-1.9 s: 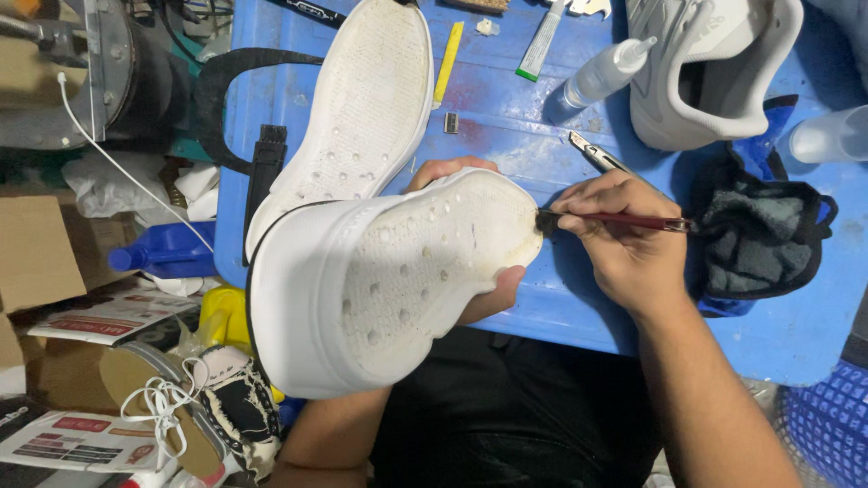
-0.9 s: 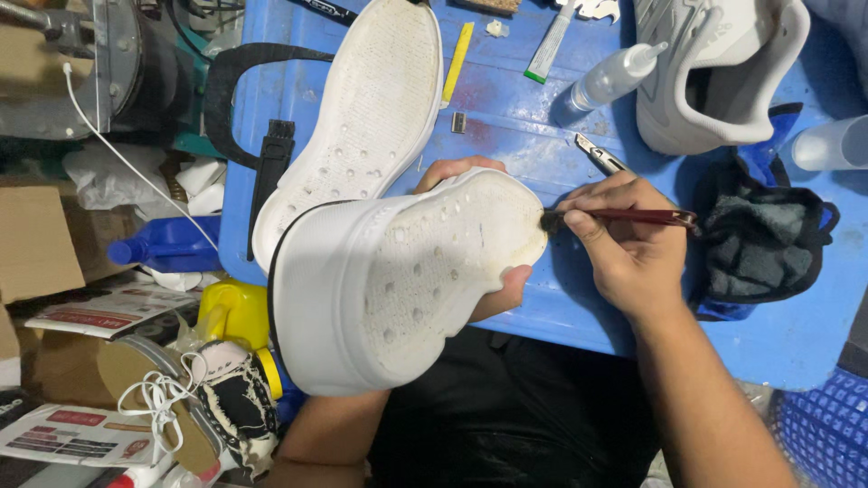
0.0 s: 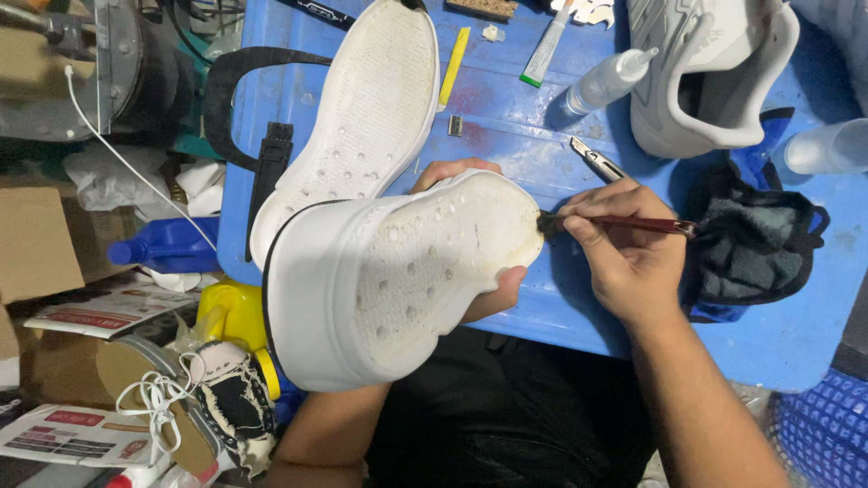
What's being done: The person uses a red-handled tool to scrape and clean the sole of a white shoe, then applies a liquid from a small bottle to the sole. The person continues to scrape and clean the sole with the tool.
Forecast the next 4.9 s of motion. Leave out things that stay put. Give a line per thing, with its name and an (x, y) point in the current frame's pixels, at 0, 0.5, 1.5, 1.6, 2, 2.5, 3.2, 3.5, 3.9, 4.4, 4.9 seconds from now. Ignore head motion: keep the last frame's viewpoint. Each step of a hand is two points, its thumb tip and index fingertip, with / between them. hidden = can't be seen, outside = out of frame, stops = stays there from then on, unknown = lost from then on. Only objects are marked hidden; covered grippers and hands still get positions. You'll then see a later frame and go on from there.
white shoe sole: (420, 271) (423, 276) (427, 276) (427, 278) (427, 270) (430, 280) (354, 214) (367, 254) (420, 334) (375, 249) (388, 271)
red-handled thread snips: (624, 222) (620, 229) (623, 227) (621, 227) (632, 224) (631, 226) (641, 225) (626, 237) (610, 228) (660, 252) (665, 237)
left hand: (518, 280)/(482, 190) (521, 278)/(485, 185) (525, 285)/(487, 187) (525, 286)/(487, 187) (526, 288)/(489, 187) (527, 290)/(486, 188) (480, 279)/(413, 148) (509, 316)/(419, 163) (545, 333)/(451, 225) (500, 311)/(440, 196) (473, 327)/(470, 241)
right hand: (570, 221)/(589, 217) (561, 222)/(584, 221) (564, 224)/(582, 221) (562, 222)/(581, 223) (578, 234)/(595, 228) (579, 240)/(595, 232) (588, 252)/(593, 234) (571, 258)/(572, 241) (575, 239)/(578, 234) (611, 265)/(612, 217) (606, 275)/(594, 224)

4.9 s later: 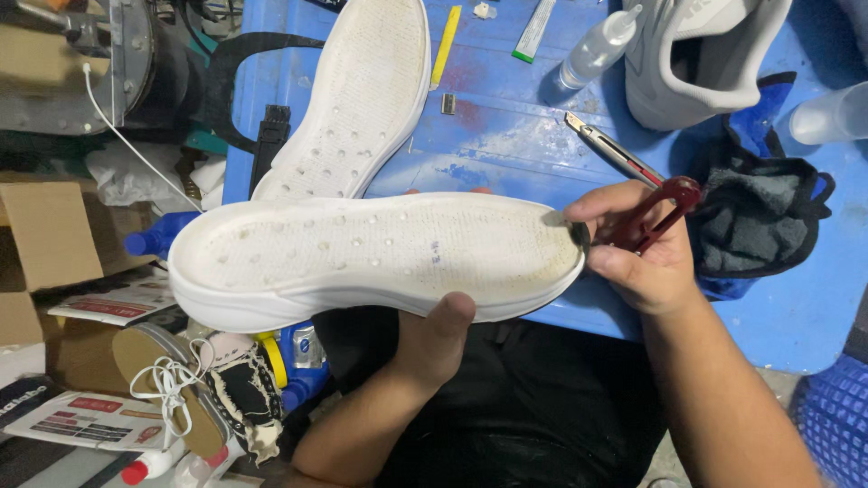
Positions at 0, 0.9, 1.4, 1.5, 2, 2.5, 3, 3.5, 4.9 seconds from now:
white shoe sole: (380, 255) (476, 290) (494, 256) (498, 254) (493, 256) (485, 255) (475, 273) (453, 307) (445, 313)
red-handled thread snips: (651, 220) (657, 171) (670, 172) (675, 171) (669, 165) (679, 174) (633, 174) (589, 186) (560, 208)
left hand: (460, 307)/(461, 229) (457, 299)/(447, 231) (435, 251)/(450, 213) (443, 244)/(456, 209) (595, 148)/(599, 120) (538, 139)/(541, 128) (523, 146)/(532, 135) (514, 163)/(520, 158) (513, 169)/(515, 165)
right hand: (594, 260)/(582, 210) (619, 177)/(602, 157) (620, 173)/(611, 155) (625, 170)/(617, 155) (626, 163)/(615, 149) (701, 166)/(681, 159) (627, 174)/(671, 178) (588, 188)/(610, 175) (547, 222)/(535, 173)

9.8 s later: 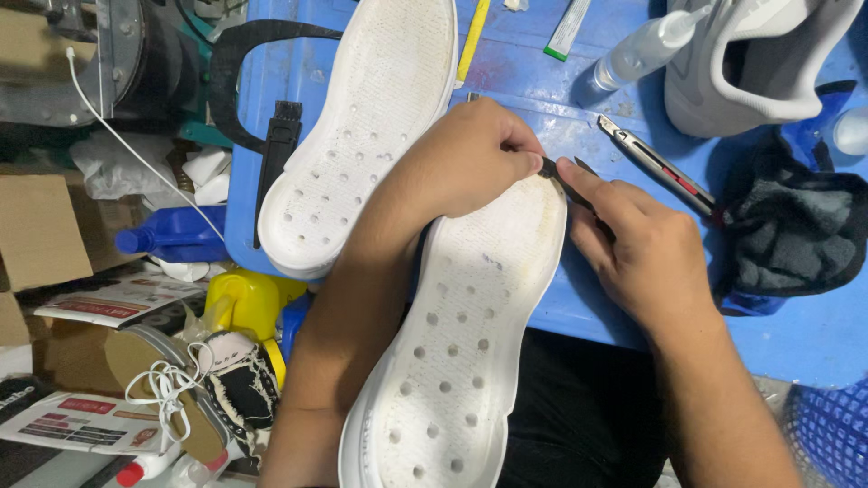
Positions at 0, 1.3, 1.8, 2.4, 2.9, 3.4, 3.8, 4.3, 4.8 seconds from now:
white shoe sole: (467, 312) (495, 262) (495, 262) (515, 263) (591, 250) (577, 268) (531, 197) (529, 209) (524, 211)
red-handled thread snips: (591, 203) (643, 183) (651, 190) (682, 186) (706, 177) (733, 167) (580, 236) (575, 232) (574, 226)
left hand: (539, 162)/(538, 157) (499, 148)/(516, 109) (385, 310)/(389, 327) (441, 361)/(457, 314) (477, 343)/(481, 275) (500, 286)/(562, 244) (474, 197)/(528, 175) (479, 180)/(548, 205) (480, 179)/(546, 201)
right hand: (572, 219)/(564, 165) (617, 183)/(639, 127) (622, 194)/(669, 135) (655, 183)/(672, 156) (696, 192)/(692, 135) (724, 189)/(691, 137) (572, 267)/(562, 222) (548, 271)/(519, 231) (540, 262)/(503, 225)

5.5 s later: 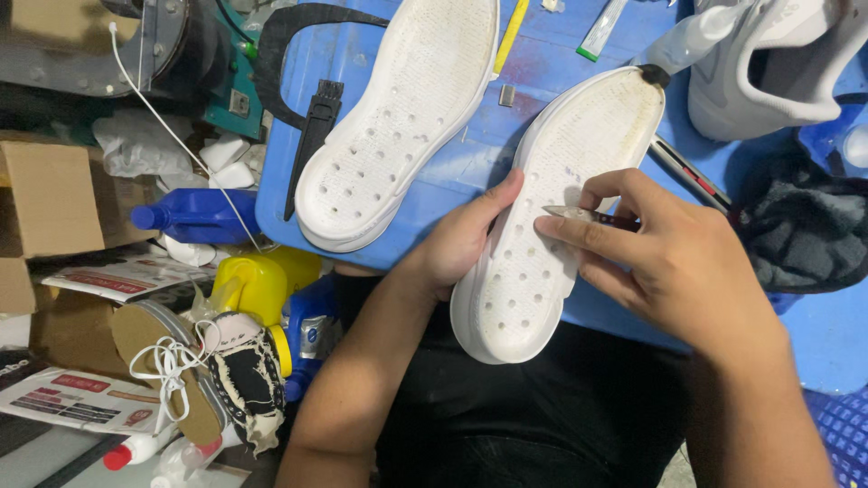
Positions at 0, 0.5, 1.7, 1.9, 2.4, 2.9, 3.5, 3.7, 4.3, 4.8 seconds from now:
red-handled thread snips: (604, 220) (587, 246) (591, 225) (594, 224) (584, 232) (598, 197) (600, 187) (598, 190) (575, 211) (603, 218)
left hand: (512, 173)/(571, 196) (502, 170)/(570, 194) (506, 175)/(570, 199) (506, 176)/(570, 196) (505, 173)/(571, 193) (509, 178)/(571, 208) (512, 177)/(569, 215) (512, 177)/(572, 211) (516, 191)/(569, 197) (532, 195)/(567, 181)
right hand: (568, 262)/(539, 224) (576, 282)/(548, 238) (588, 253)/(549, 238) (589, 270)/(554, 245) (568, 276)/(546, 254) (584, 230)/(570, 198) (585, 190)/(575, 197) (592, 199)/(567, 200) (599, 213)/(591, 203) (583, 230)/(588, 196)

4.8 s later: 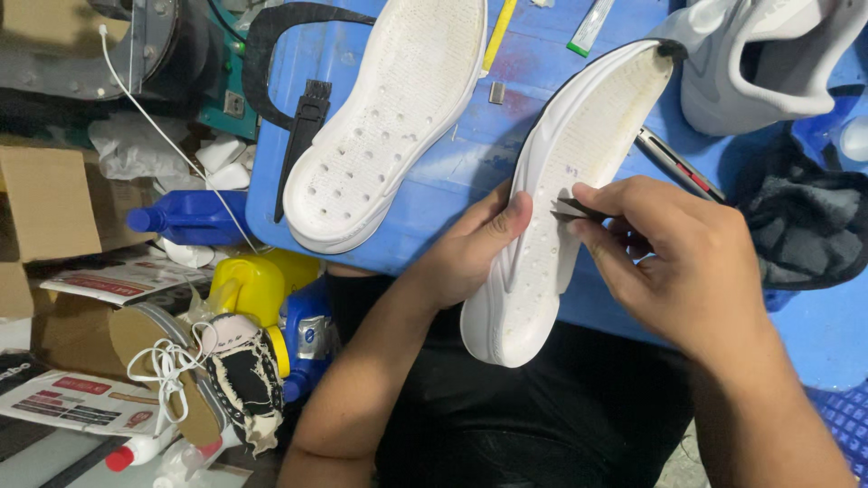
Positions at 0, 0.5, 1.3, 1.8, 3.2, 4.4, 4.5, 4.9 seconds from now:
red-handled thread snips: (597, 217) (596, 231) (580, 233) (592, 226) (655, 210) (654, 204) (653, 204) (658, 209)
left hand: (525, 194)/(561, 179) (515, 195)/(552, 186) (512, 194)/(555, 193) (512, 195)/(550, 185) (528, 201)/(528, 198) (537, 198)/(536, 199) (539, 200)/(536, 200) (530, 204)/(528, 188)
right hand: (577, 229)/(581, 195) (574, 239)/(577, 202) (551, 239)/(562, 213) (567, 225)/(580, 202) (638, 216)/(655, 178) (636, 210)/(647, 194) stops

